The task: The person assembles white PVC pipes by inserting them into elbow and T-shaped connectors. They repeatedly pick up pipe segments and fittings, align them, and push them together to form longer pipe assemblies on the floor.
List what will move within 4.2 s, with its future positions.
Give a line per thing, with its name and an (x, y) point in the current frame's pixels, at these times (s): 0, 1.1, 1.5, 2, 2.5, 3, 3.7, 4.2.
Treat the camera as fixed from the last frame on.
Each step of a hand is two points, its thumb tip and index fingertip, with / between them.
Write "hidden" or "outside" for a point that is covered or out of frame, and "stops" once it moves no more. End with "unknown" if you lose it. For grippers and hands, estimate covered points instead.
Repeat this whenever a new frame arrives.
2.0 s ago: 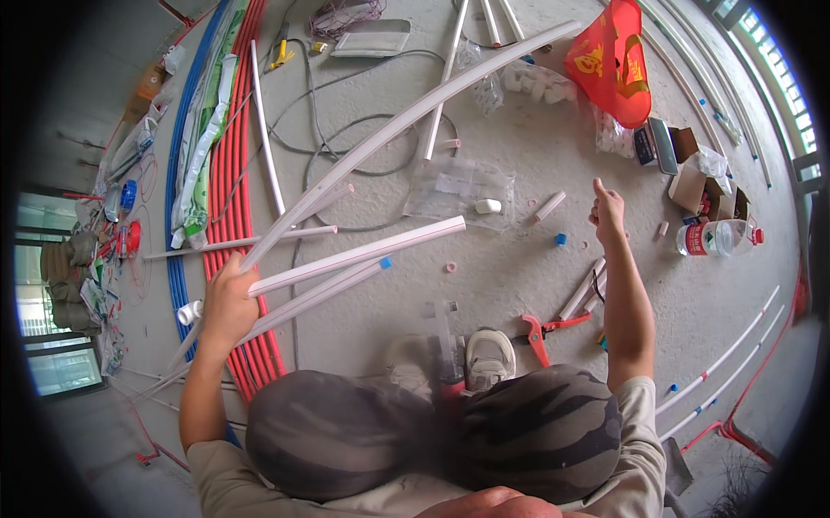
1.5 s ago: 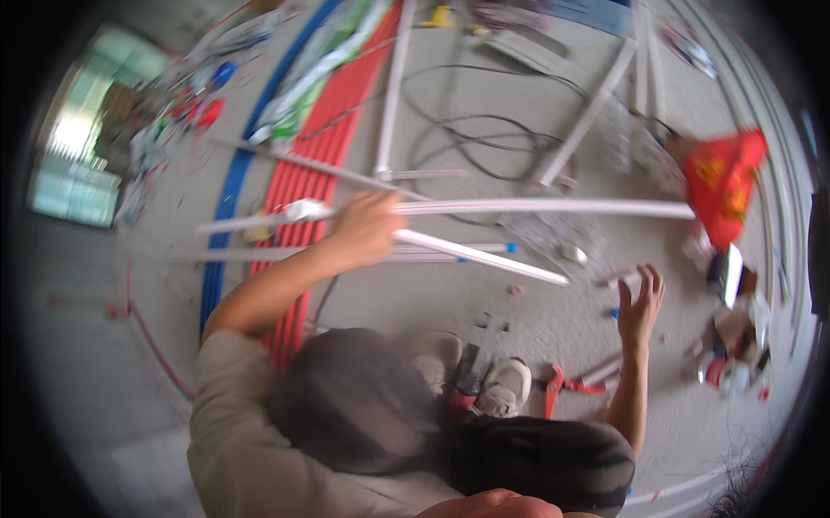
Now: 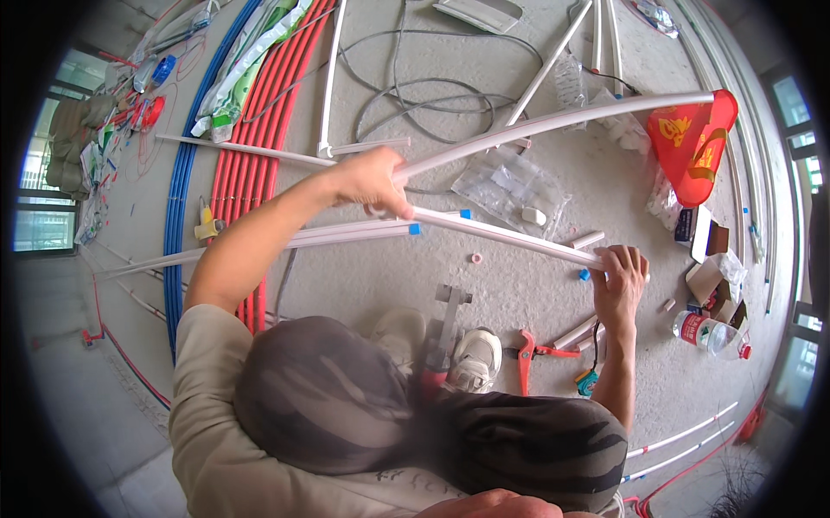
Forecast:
long straight white pipe: (434, 162) (335, 193) (280, 217) (230, 217) (241, 227) (254, 234) (191, 239) (220, 236)
white pipe with elbow fitting: (499, 234) (689, 216) (488, 98) (681, 221) (659, 291) (668, 267) (655, 274) (658, 264)
left hand: (409, 214)/(400, 196) (276, 210)/(265, 204) (268, 215)/(269, 208) (282, 226)/(284, 216) (326, 247)/(315, 230) (351, 253)/(343, 238) (255, 236)/(255, 232) (320, 251)/(317, 234)
right hand: (600, 265)/(605, 247) (635, 243)/(623, 199) (463, 254)/(460, 236) (598, 239)/(595, 215) (569, 252)/(566, 244) (563, 257)/(555, 253) (557, 258)/(550, 257) (550, 263)/(539, 260)

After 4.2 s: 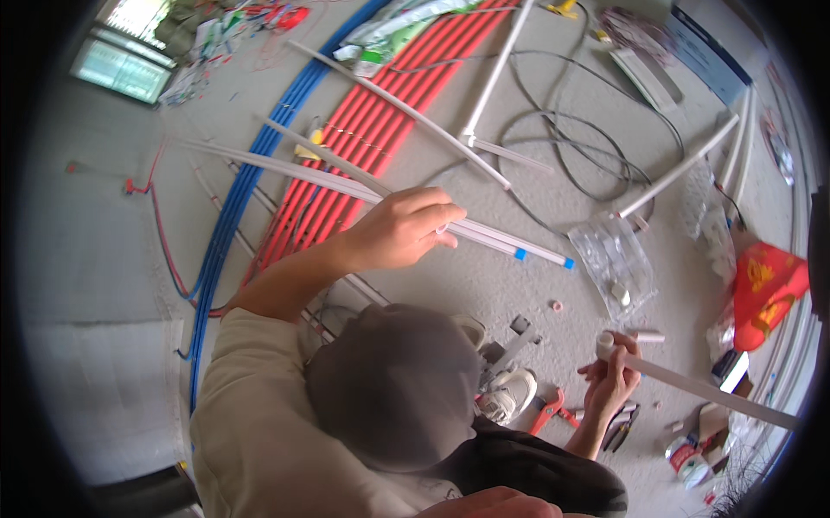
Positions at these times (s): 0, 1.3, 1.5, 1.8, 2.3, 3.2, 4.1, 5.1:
long straight white pipe: (353, 171) (415, 202) (415, 202) (416, 202) (425, 195) (419, 224) (405, 231) (409, 231)
white pipe with elbow fitting: (700, 388) (691, 392) (688, 395) (685, 394) (678, 394) (664, 415) (654, 393) (644, 406)
left hand: (447, 236)/(457, 221) (495, 277)/(504, 263) (499, 273)/(504, 264) (499, 267)/(501, 263) (502, 258)/(505, 241) (490, 299)/(502, 286) (488, 311)/(481, 300) (490, 319)/(479, 312)
right hand: (622, 345)/(613, 337) (604, 349)/(605, 337) (604, 349)/(605, 337) (601, 350)/(602, 338) (598, 351)/(599, 338) (570, 364)/(586, 347) (538, 355)/(549, 343) (531, 366)/(540, 352)

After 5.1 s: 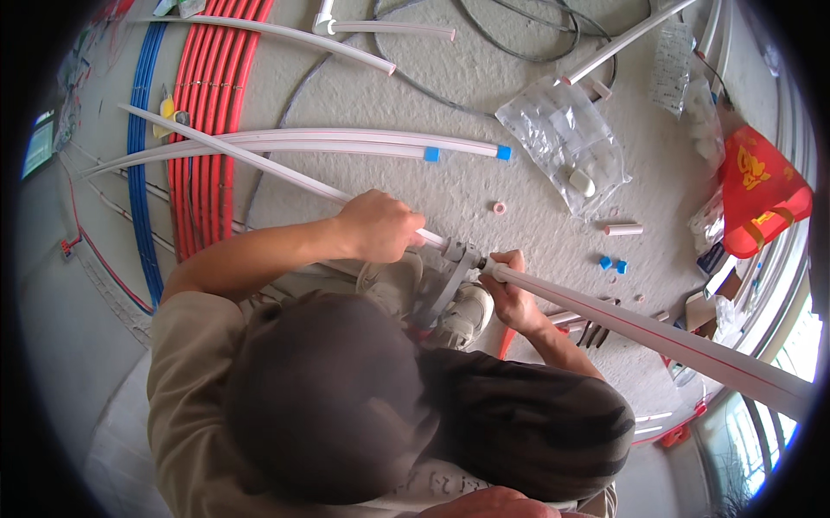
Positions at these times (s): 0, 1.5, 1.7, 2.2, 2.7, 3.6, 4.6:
long straight white pipe: (283, 172) (287, 196) (287, 200) (282, 201) (283, 203) (280, 191) (280, 175)
white pipe with elbow fitting: (622, 322) (593, 370) (603, 368) (576, 377) (565, 387) (572, 380) (638, 247)
left hand: (415, 242)/(400, 235) (413, 264)/(399, 255) (413, 268)/(399, 258) (417, 274)/(403, 263) (417, 272)/(401, 264) (422, 269)/(403, 261) (429, 243)/(411, 232)
right hand: (482, 280)/(489, 262) (469, 293)/(481, 292) (467, 297)/(480, 296) (465, 299)/(477, 294) (462, 296)/(472, 292) (462, 292)/(474, 291) (459, 265)/(467, 263)

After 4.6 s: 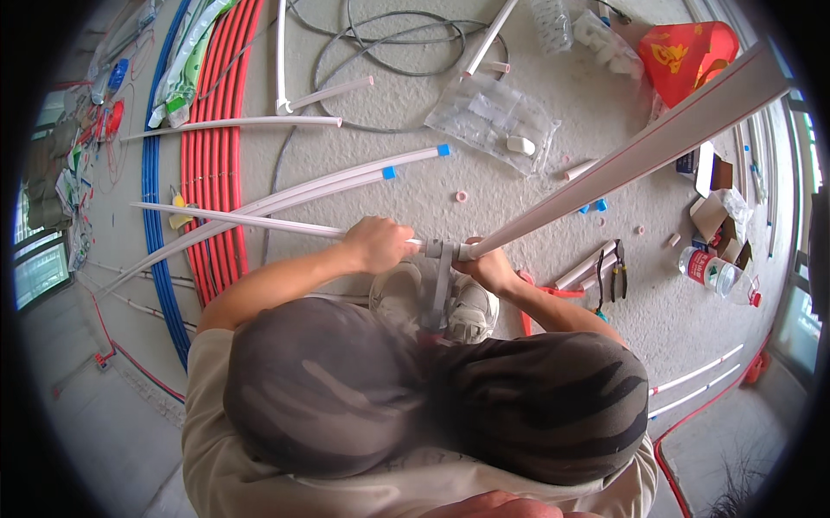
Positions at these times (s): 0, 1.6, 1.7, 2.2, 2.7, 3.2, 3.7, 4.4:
long straight white pipe: (279, 224) (285, 223) (283, 224) (282, 228) (283, 224) (285, 220) (319, 219) (321, 228)
white pipe with elbow fitting: (603, 177) (604, 209) (604, 207) (599, 205) (607, 219) (614, 216) (685, 248) (680, 270)
left hand: (415, 249)/(398, 246) (422, 251)/(402, 251) (422, 251)/(402, 252) (413, 258)/(404, 248) (410, 252)/(394, 248) (394, 240)/(377, 228) (448, 254)/(438, 230) (451, 265)/(444, 239)
right hand: (452, 264)/(460, 261) (459, 267)/(466, 266) (459, 267)/(467, 265) (468, 270)/(472, 246) (469, 269)/(472, 249) (480, 270)/(480, 250) (541, 261)/(549, 231) (521, 278)/(523, 252)

